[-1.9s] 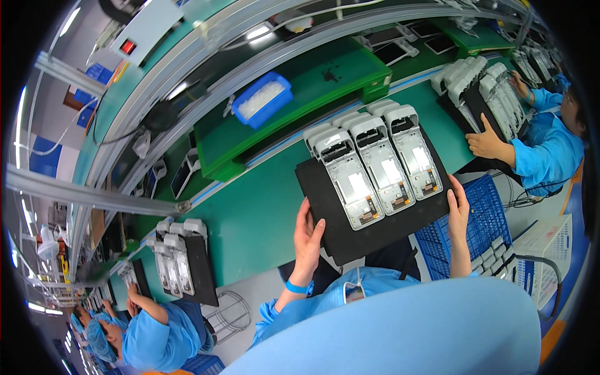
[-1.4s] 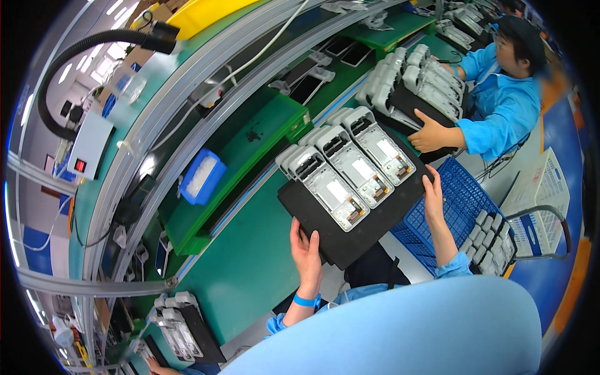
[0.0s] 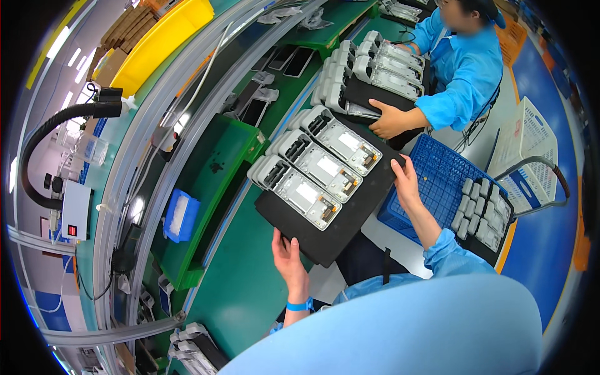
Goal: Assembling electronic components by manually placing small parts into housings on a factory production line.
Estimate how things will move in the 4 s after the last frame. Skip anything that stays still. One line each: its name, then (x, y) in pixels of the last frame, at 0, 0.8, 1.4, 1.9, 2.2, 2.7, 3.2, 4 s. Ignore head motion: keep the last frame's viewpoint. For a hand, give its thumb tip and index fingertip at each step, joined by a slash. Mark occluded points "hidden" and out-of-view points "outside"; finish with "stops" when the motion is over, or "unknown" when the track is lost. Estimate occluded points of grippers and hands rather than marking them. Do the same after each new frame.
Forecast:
black foam tray stack with white housings: (326, 185) (327, 182) (349, 146) (332, 154) stops
small dark portable fan: (124, 260) (124, 260) (124, 260) (124, 260) (124, 260) (124, 260) (126, 247) (139, 242)
left hand: (296, 240)/(279, 227) (296, 240)/(278, 226) (333, 194)/(313, 179) (343, 305)/(342, 301) (334, 305)/(334, 298) (310, 302)/(309, 293) (277, 373)/(275, 365) outside
right hand: (393, 160)/(393, 155) (396, 170)/(395, 158) (411, 122)/(407, 118) (293, 239)/(287, 239) (246, 299)/(242, 299) (230, 300)/(226, 300) (137, 236)/(127, 219) (154, 243)/(154, 236)

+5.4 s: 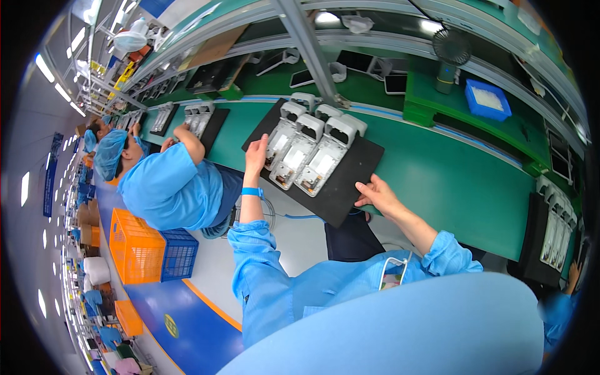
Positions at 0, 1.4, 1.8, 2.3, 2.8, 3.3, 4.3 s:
black foam tray with three white housings: (312, 161) (404, 185) (440, 190) stops
handful of small clear plastic parts: hidden hidden hidden hidden hidden (489, 93) (451, 220)
left hand: (267, 135)/(266, 141) (355, 167)/(349, 153) (402, 208)/(386, 163) (416, 239)/(414, 188) (438, 249)/(451, 205) (464, 238)/(471, 217) (450, 196)/(473, 208)
right hand: (360, 183)/(362, 177) (454, 203)/(466, 187) (487, 200)/(496, 193) (505, 126)/(504, 119) (479, 101)/(477, 94) (490, 93)/(487, 89) (461, 227)/(461, 217)

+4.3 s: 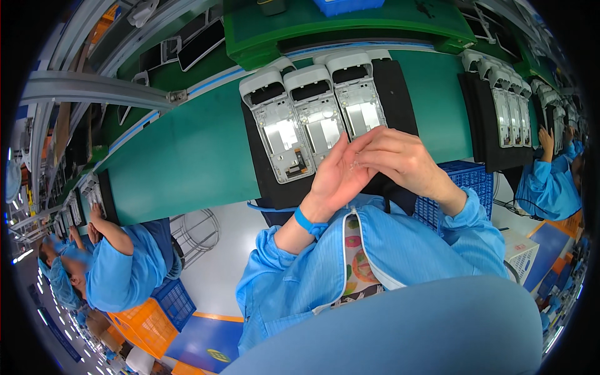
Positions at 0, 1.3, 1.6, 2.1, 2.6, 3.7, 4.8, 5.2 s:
handful of small clear plastic parts: (354, 163) hidden hidden (344, 161) (338, 164) hidden (300, 176) (299, 173)
left hand: (341, 132)/(381, 130) (330, 133)/(382, 140) (332, 132)/(381, 135) (348, 161)/(362, 144) (343, 160)/(359, 147) (298, 136)/(351, 128) (308, 174)/(316, 150) (304, 169)/(317, 149)
right hand: (372, 167)/(364, 158) (367, 181)/(362, 174) (365, 182)/(360, 176) (357, 96)/(358, 93) (357, 100)/(353, 93) (345, 172)/(336, 167) (319, 113)/(313, 108) (323, 114)/(312, 107)

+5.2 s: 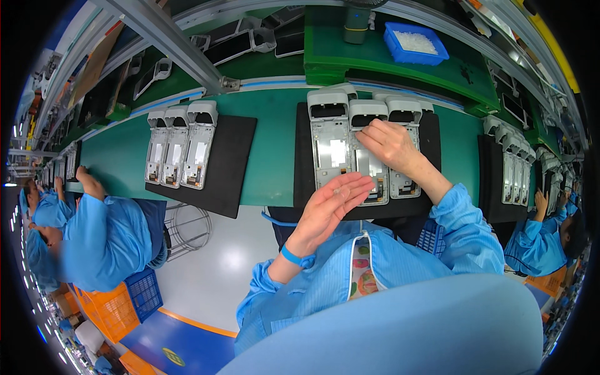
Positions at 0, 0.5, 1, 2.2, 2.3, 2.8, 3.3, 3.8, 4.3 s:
black foam tray with three white housings: (370, 157) (370, 157) (370, 157) (370, 157) (370, 157) (370, 157) (365, 152) (455, 178) (511, 184)
handful of small clear plastic parts: (341, 191) (334, 184) (335, 185) (312, 188) (312, 188) (281, 180) (268, 175) (383, 177) (474, 178)
left hand: (349, 189)/(361, 173) (321, 169)/(353, 158) (314, 166)/(353, 160) (306, 176)/(328, 161) (306, 177)/(327, 162) (274, 173)/(291, 156) (263, 163)/(279, 153) (384, 163)/(398, 159) (482, 166)/(484, 168)
right hand: (370, 144)/(364, 135) (371, 151)/(363, 142) (353, 186)/(346, 179) (335, 136)/(327, 127) (335, 136)/(326, 127) (411, 133)/(404, 117) (429, 163)/(436, 155) (498, 189)/(501, 178) (532, 194)/(532, 187)

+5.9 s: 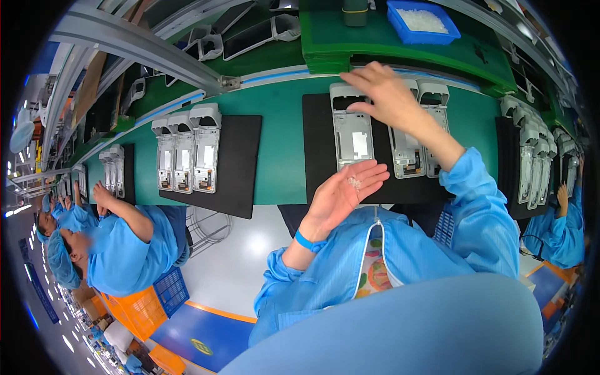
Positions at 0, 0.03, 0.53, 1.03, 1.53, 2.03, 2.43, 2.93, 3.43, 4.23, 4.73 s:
handful of small clear plastic parts: (354, 182) (355, 182) (375, 176) (379, 173) (382, 173) (385, 169) (390, 167) (393, 174) (393, 169) (388, 171) (383, 168)
white plastic device housing: (406, 141) (406, 141) (392, 141) (391, 135) stops
left hand: (348, 162)/(377, 162) (346, 161)/(378, 160) (351, 150)/(394, 152) (355, 150)/(395, 147) (361, 152)/(398, 145) (365, 151)/(400, 143) (392, 167)/(406, 144) (403, 175)/(412, 155) (398, 169)/(413, 151) (367, 148)/(404, 147) (376, 156)/(399, 148)
right hand: (358, 102)/(352, 77) (363, 101)/(358, 75) (391, 108)/(388, 90) (398, 187)/(398, 180) (398, 183)/(398, 176) (401, 184)/(399, 177) (427, 146)/(428, 142) (429, 116)/(429, 114) (433, 120)/(429, 113) (399, 171)/(396, 165) (397, 162)/(396, 158)

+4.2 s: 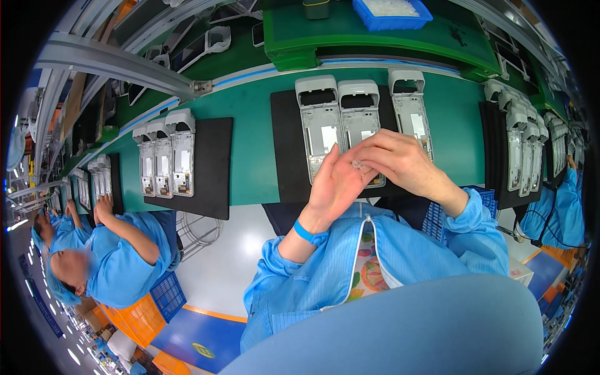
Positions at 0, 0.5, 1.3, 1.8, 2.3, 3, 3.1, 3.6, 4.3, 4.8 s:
handful of small clear plastic parts: (359, 165) (355, 161) (332, 174) (328, 166) (325, 168) (320, 167) (316, 167) (298, 176) (259, 226) (228, 229)
left hand: (335, 142)/(376, 138) (346, 149)/(371, 140) (329, 159)/(348, 151) (307, 150)/(344, 140) (302, 153)/(338, 141) (301, 156)/(332, 139) (297, 158)/(325, 141) (285, 171)/(305, 150) (260, 221)/(266, 206) (219, 223)/(228, 209)
right hand: (370, 164)/(367, 158) (368, 154)/(366, 150) (363, 124)/(356, 117) (355, 145)/(347, 136) (336, 167)/(328, 161) (331, 157)/(329, 152) (328, 137)/(327, 132) (321, 113)/(318, 110) (299, 155)/(285, 144) (235, 197)/(236, 192)

